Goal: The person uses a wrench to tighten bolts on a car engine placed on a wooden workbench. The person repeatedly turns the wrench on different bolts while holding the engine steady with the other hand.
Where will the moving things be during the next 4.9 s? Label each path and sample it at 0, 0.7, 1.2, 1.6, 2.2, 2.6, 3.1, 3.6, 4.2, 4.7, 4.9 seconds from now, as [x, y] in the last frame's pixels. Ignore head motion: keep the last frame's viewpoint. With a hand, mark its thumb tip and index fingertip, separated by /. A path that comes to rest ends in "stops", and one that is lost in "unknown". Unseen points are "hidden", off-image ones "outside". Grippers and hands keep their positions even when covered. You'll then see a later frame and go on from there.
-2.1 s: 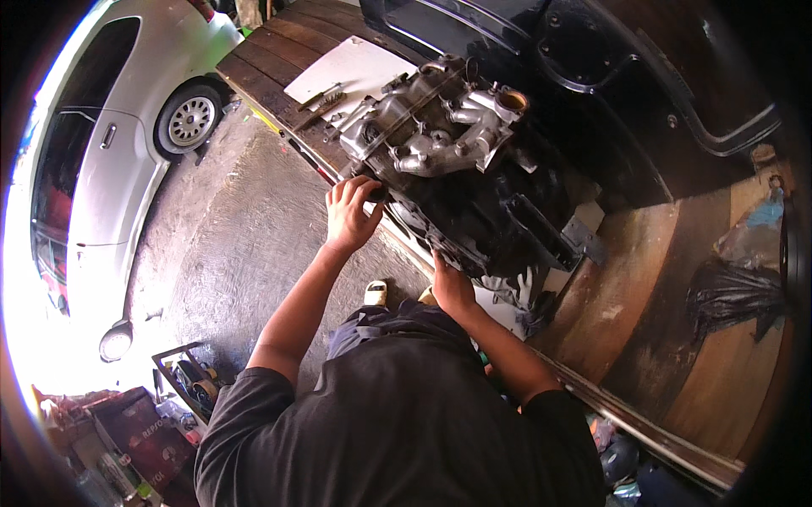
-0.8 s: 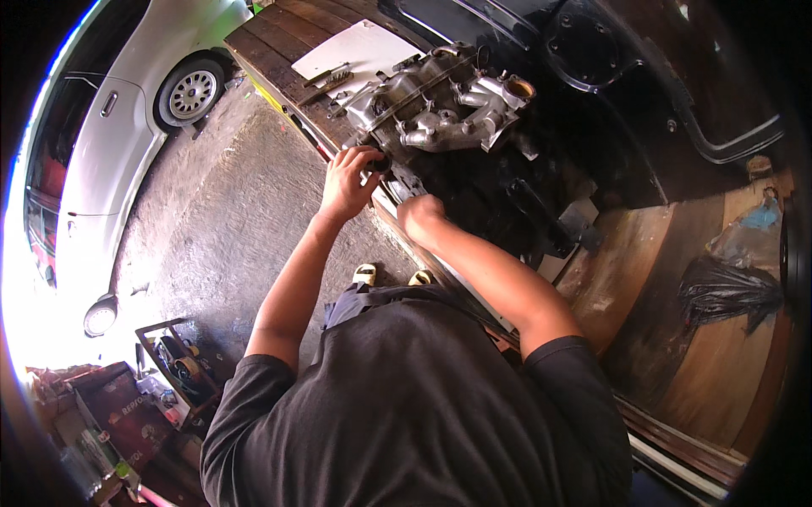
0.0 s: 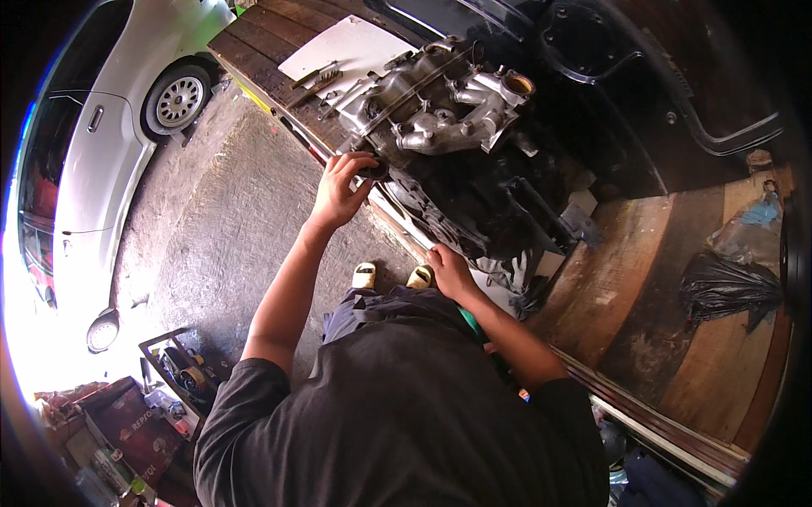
silver wrench: [425, 242] [429, 235] [432, 239] [430, 229] [431, 217] [423, 205] [422, 203] stops
right hand: [428, 250]/[431, 253] [432, 237]/[429, 250] [431, 241]/[433, 248] [431, 233]/[432, 240] [431, 223]/[435, 229] [425, 214]/[429, 222] [424, 212]/[428, 220] [430, 218]/[430, 219] [427, 207]/[427, 208] [414, 202]/[415, 204] [430, 208]/[433, 210]

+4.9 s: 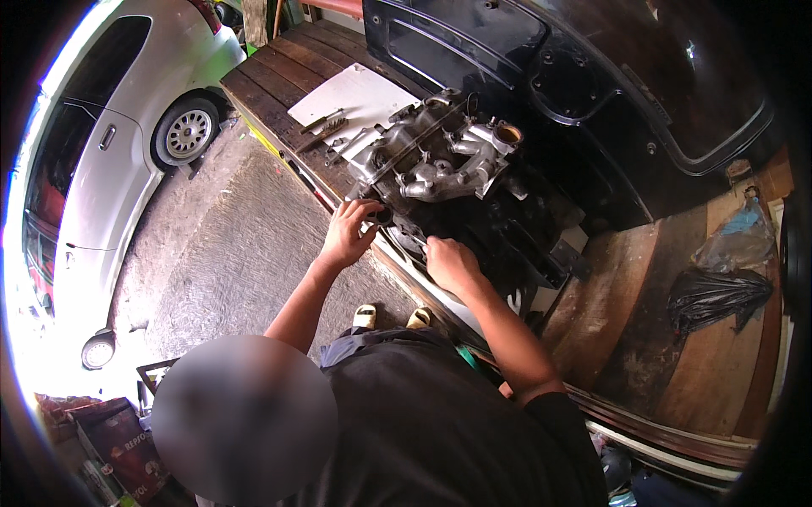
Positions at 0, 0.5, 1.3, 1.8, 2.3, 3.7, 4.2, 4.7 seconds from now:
silver wrench: [421, 242] [417, 255] [420, 249] [424, 250] hidden [437, 279] [438, 285] [434, 277]
left hand: [374, 228]/[380, 207] [372, 231]/[378, 209] [376, 235]/[376, 201] [376, 234]/[376, 203] [374, 230]/[376, 204] [395, 209]/[391, 204] [399, 234]/[397, 227] [398, 232]/[395, 227]
right hand: [429, 251]/[432, 253] [419, 262]/[416, 273] [420, 256]/[421, 263] [427, 265]/[426, 264] [417, 245]/[419, 248] [437, 292]/[441, 287] [435, 294]/[441, 293] [433, 284]/[440, 283]

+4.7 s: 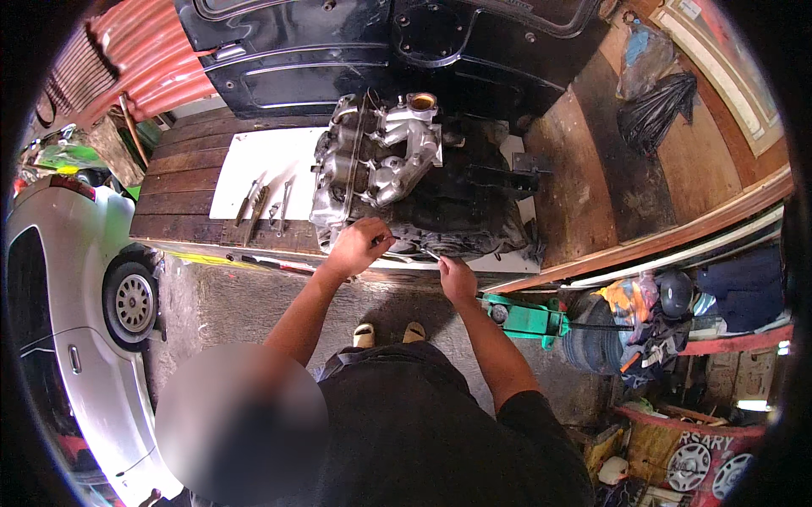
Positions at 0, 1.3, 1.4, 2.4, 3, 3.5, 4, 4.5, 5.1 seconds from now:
right hand: [440, 262]/[444, 257] [437, 259]/[442, 260] [437, 260]/[441, 261] [427, 269]/[428, 267] [427, 266]/[431, 266] [433, 261]/[438, 264] [436, 252]/[442, 254] [441, 268]/[441, 265] [431, 266]/[437, 264]

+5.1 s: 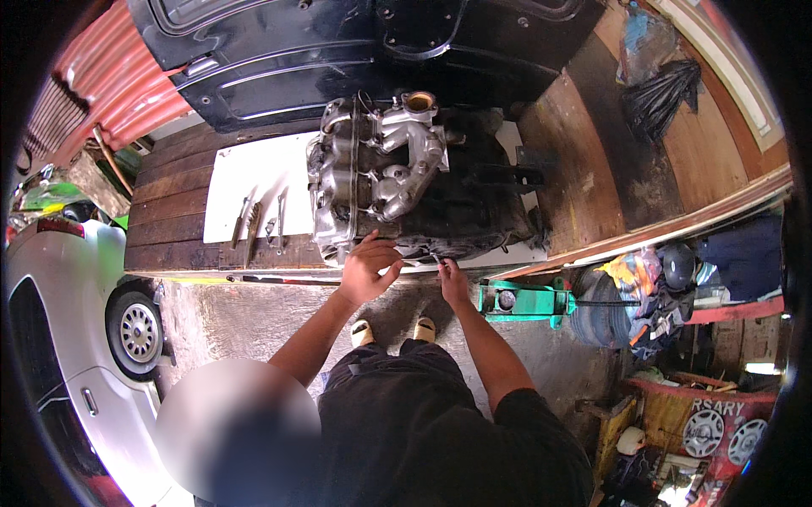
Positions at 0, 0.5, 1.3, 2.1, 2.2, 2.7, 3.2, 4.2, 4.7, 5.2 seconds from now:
left hand: [400, 261]/[398, 262] [396, 255]/[396, 258] [394, 251]/[394, 251] [394, 251]/[393, 253] [393, 251]/[392, 254] [390, 264]/[392, 253] [389, 273]/[394, 253] [383, 262]/[388, 257] stops
right hand: [439, 265]/[444, 261] [445, 261]/[454, 264] [456, 270]/[453, 272] [436, 259]/[437, 261] [437, 259]/[440, 261] [445, 257]/[450, 256] [449, 261]/[449, 257] [436, 262]/[436, 259] [449, 258]/[452, 257] [448, 263]/[447, 256]

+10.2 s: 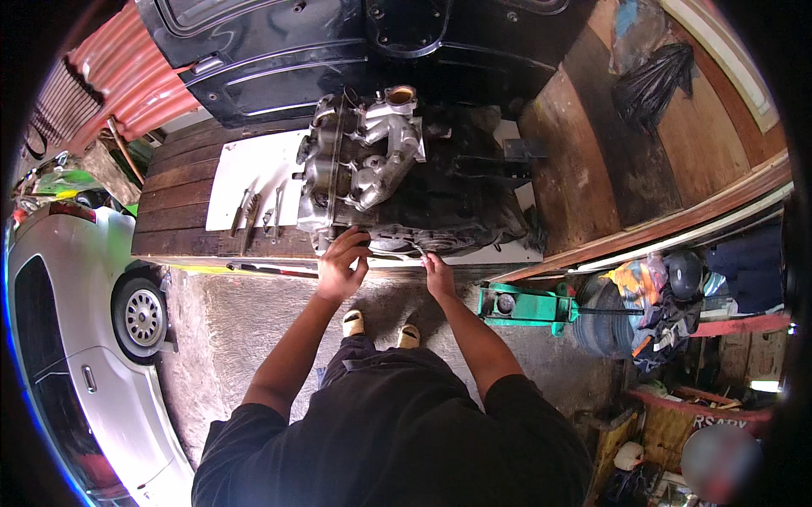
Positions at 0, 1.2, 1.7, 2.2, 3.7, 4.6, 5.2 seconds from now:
left hand: [362, 256]/[367, 254] [370, 247]/[374, 240] [370, 248]/[374, 238] [371, 249]/[376, 240] [370, 250]/[375, 244] stops

